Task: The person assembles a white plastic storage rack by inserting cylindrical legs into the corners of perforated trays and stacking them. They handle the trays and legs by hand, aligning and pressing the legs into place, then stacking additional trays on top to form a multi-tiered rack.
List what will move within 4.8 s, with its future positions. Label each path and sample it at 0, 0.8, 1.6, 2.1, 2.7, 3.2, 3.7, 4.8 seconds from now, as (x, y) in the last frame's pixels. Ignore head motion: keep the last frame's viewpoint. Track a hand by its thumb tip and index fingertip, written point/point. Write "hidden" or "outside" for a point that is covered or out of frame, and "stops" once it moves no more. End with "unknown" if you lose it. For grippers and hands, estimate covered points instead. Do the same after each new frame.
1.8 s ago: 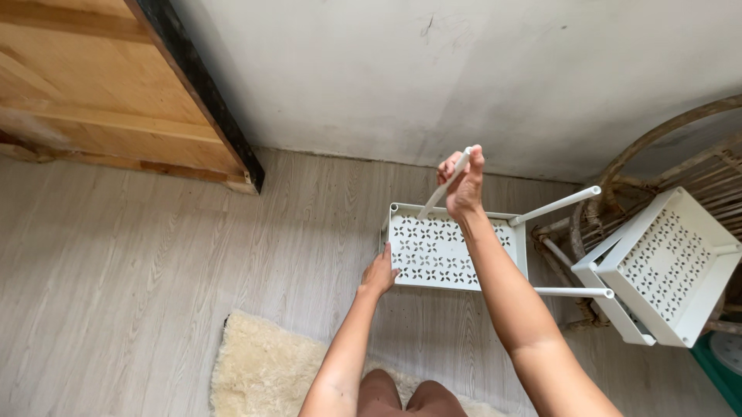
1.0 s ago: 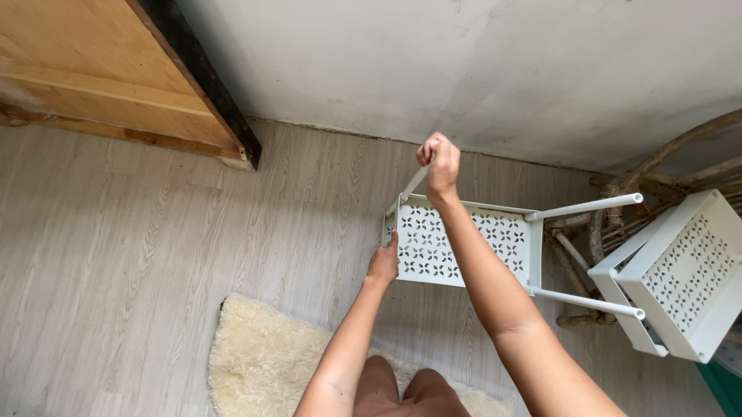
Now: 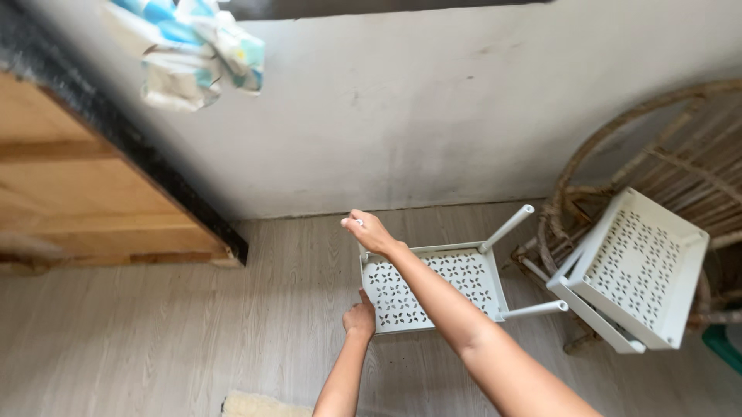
white plastic cylindrical leg: hidden hidden (593, 233) (652, 188) (503, 291) (369, 315) (353, 324) (362, 310)
left hand: (370, 309)/(357, 286) (502, 319)/(504, 288) (504, 316)/(497, 309) (411, 333)/(416, 332) (350, 328)/(351, 324) (336, 319)/(341, 317) (318, 311)/(335, 312) (378, 293)/(380, 276)
right hand: (342, 222)/(350, 227) (587, 286)/(583, 276) (561, 263)/(564, 260) (608, 244)/(619, 231) (538, 256)/(507, 257) (384, 275)/(384, 292) (377, 286)/(378, 306) (394, 299)/(395, 284)

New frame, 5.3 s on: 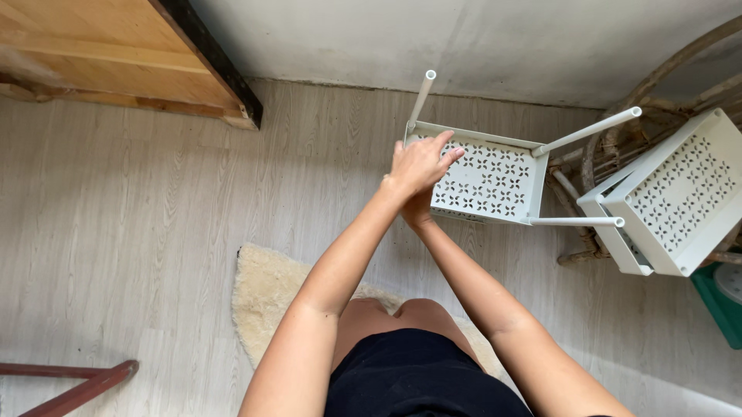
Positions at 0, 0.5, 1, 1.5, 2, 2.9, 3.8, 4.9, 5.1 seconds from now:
white plastic cylindrical leg: (413, 185) (418, 187) (401, 194) (401, 194) (401, 194) (402, 197) (407, 190) (405, 197) (405, 197)
left hand: (461, 151)/(448, 132) (455, 150)/(451, 140) (468, 220)/(476, 210) (470, 239)/(484, 219) (462, 238)/(492, 223) (398, 215)/(390, 187) (401, 212)/(409, 206) (412, 190)/(405, 163) (411, 186)/(402, 161)
right hand: (397, 179)/(400, 168) (418, 174)/(407, 179) (612, 238)/(624, 240) (615, 228)/(589, 235) (608, 229)/(590, 245) (457, 201)/(471, 181) (419, 189)/(427, 205) (435, 92)/(435, 111) (435, 94)/(437, 111)

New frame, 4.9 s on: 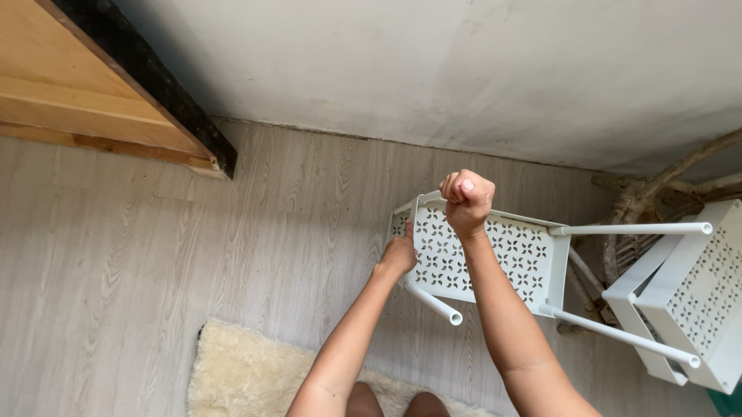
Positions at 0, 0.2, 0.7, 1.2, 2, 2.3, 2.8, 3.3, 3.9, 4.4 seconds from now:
white perforated plastic tray: (707, 290) (707, 290) (707, 290) (707, 290) (707, 290) (707, 290) (707, 290) (696, 276) (679, 268) outside
left hand: (413, 253)/(405, 221) (412, 249)/(401, 218) (414, 258)/(424, 245) (478, 316)/(496, 275) (464, 293)/(481, 268) (424, 295)/(432, 289) (420, 297)/(427, 294) (688, 357)/(682, 331) (610, 316)/(598, 316) (690, 306)/(662, 237)
right hand: (466, 184)/(461, 199) (465, 184)/(463, 198) (621, 200)/(644, 201) (666, 216)/(644, 232) (642, 207)/(627, 224) (635, 202)/(621, 220) (607, 203)/(598, 211) (693, 328)/(707, 331) (674, 336)/(662, 331) outside

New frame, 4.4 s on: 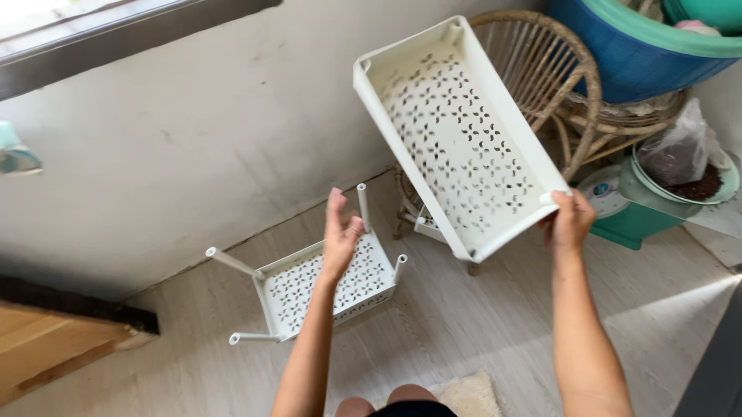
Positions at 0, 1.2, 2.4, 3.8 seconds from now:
white perforated plastic tray: (459, 141) (314, 245) (305, 248) (294, 196)
left hand: (360, 217)/(337, 187) (197, 237)/(190, 231) (187, 231)/(195, 233) (188, 207)/(199, 214)
right hand: (558, 196)/(552, 190) (375, 154)/(377, 161) (366, 158)/(368, 170) (353, 143)/(361, 157)

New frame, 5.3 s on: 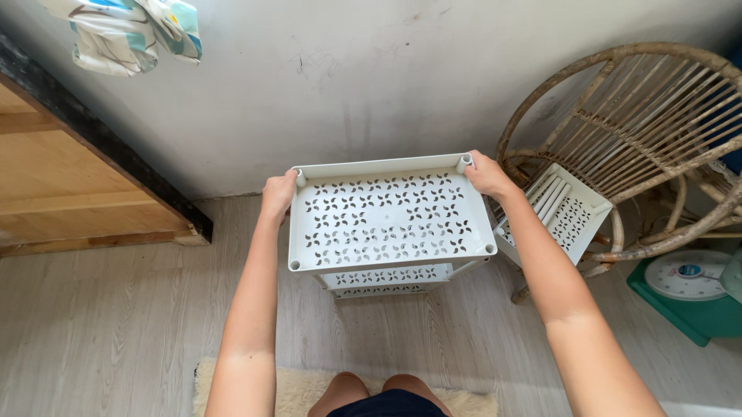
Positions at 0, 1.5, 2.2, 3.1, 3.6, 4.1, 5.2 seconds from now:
white perforated plastic tray: (388, 215) (387, 216) (380, 222) (392, 231) (393, 221) (390, 223) (386, 232)
left hand: (295, 171)/(299, 190) (290, 172)/(301, 190) (310, 275)/(314, 267) (475, 264)/(503, 240) (470, 264)/(503, 240) (471, 182)/(468, 169) (474, 175)/(469, 178)
right hand: (468, 168)/(465, 160) (466, 167)/(470, 143) (311, 280)/(320, 274) (478, 269)/(479, 259) (471, 269)/(472, 260) (485, 189)/(478, 181) (446, 178)/(439, 179)

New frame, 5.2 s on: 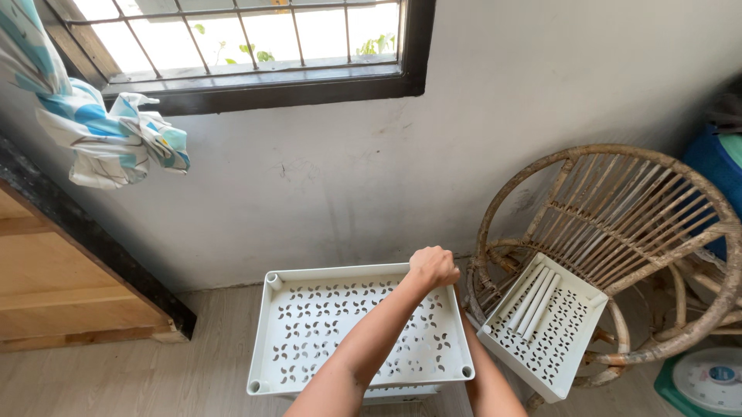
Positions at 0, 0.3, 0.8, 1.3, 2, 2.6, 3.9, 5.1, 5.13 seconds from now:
white perforated plastic tray: (359, 329) (354, 326) (355, 318) (370, 319) (380, 320) (376, 312) (355, 316) (366, 314) (367, 314)
left hand: (447, 268)/(444, 269) (443, 260)/(437, 266) (443, 233)/(434, 229) (275, 292)/(280, 275) (290, 292)/(290, 279) (262, 274)/(261, 260) (341, 249)/(335, 263) (339, 349)/(337, 290) (340, 348)/(337, 290)
right hand: (426, 267)/(419, 267) (426, 271)/(420, 271) (432, 257)/(429, 258) (295, 253)/(299, 247) (260, 264)/(269, 269) (257, 255)/(272, 263) (356, 248)/(369, 259) (436, 239)/(452, 218) (440, 241)/(462, 217)

